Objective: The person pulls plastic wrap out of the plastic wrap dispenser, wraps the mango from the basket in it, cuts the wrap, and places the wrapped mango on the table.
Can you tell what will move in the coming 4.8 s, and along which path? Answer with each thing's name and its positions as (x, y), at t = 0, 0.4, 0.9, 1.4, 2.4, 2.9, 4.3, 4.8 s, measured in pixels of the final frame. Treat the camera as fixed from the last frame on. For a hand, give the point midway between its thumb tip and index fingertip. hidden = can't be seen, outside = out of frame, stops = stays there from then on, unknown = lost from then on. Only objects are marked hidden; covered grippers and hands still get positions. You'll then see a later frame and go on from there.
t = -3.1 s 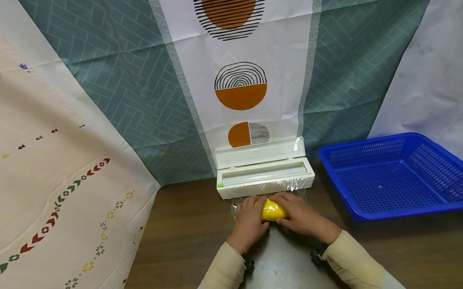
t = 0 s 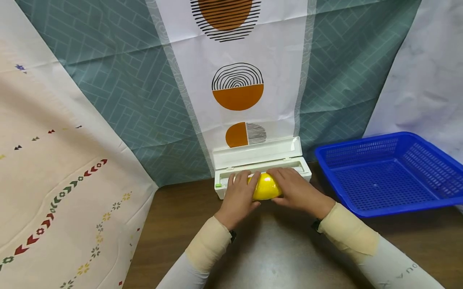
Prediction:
yellow mango: (265, 187) (264, 186) (263, 184) (262, 177) (259, 165) (259, 161) (257, 153) (259, 151)
clear plastic wrap sheet: (264, 179) (264, 178) (262, 177) (262, 175) (259, 167) stops
left hand: (258, 189) (252, 186) (248, 185) (246, 178) (245, 166) (244, 163) (240, 155) (239, 152)
right hand: (267, 187) (267, 186) (269, 183) (269, 176) (267, 164) (267, 160) (267, 151) (269, 148)

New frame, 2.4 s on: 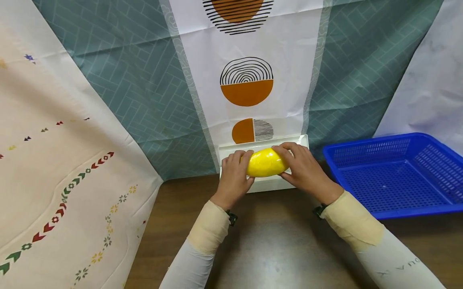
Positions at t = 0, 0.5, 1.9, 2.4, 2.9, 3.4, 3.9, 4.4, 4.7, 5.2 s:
yellow mango: (266, 163) (266, 159) (266, 150) (268, 148) (267, 150) (272, 173) (275, 193) (279, 213) (278, 221) (278, 230)
clear plastic wrap sheet: (266, 165) (267, 163) (267, 164) (270, 167) (269, 167) (271, 171) (274, 184) (274, 194) (273, 201) (274, 206)
left hand: (252, 164) (251, 161) (247, 152) (247, 149) (246, 152) (250, 175) (253, 194) (259, 217) (260, 223) (263, 233)
right hand: (275, 162) (275, 158) (276, 149) (279, 146) (280, 148) (285, 172) (286, 191) (288, 213) (288, 221) (289, 229)

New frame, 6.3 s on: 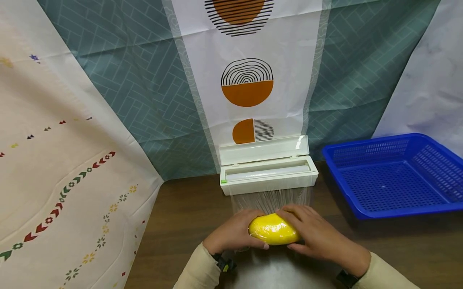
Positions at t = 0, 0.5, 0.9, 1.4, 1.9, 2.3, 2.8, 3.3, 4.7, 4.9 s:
yellow mango: (274, 230) (277, 228) (278, 224) (277, 218) (270, 213) (266, 208) (266, 205) (267, 200) (270, 198) (270, 197)
clear plastic wrap sheet: (273, 206) (273, 206) (274, 203) (273, 201) (270, 200) (269, 198) (269, 196) (268, 192) stops
left hand: (267, 234) (269, 229) (267, 226) (267, 220) (266, 215) (266, 211) (264, 206) (259, 195) stops
right hand: (280, 230) (279, 228) (278, 223) (279, 215) (270, 216) (270, 214) (271, 207) (271, 201) (270, 197) (269, 197)

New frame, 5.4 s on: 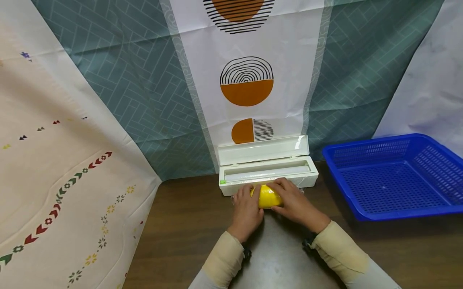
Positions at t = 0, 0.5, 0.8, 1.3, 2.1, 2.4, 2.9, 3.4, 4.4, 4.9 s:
yellow mango: (268, 197) (268, 197) (268, 198) (268, 198) (267, 198) (266, 197) (261, 198) (256, 199) (268, 196) (268, 196)
left hand: (259, 197) (259, 197) (259, 197) (259, 197) (259, 195) (257, 193) (244, 186) (226, 179) (221, 179) (221, 178)
right hand: (267, 197) (268, 198) (268, 198) (268, 199) (268, 197) (268, 195) (263, 194) (249, 189) (222, 182) (221, 180)

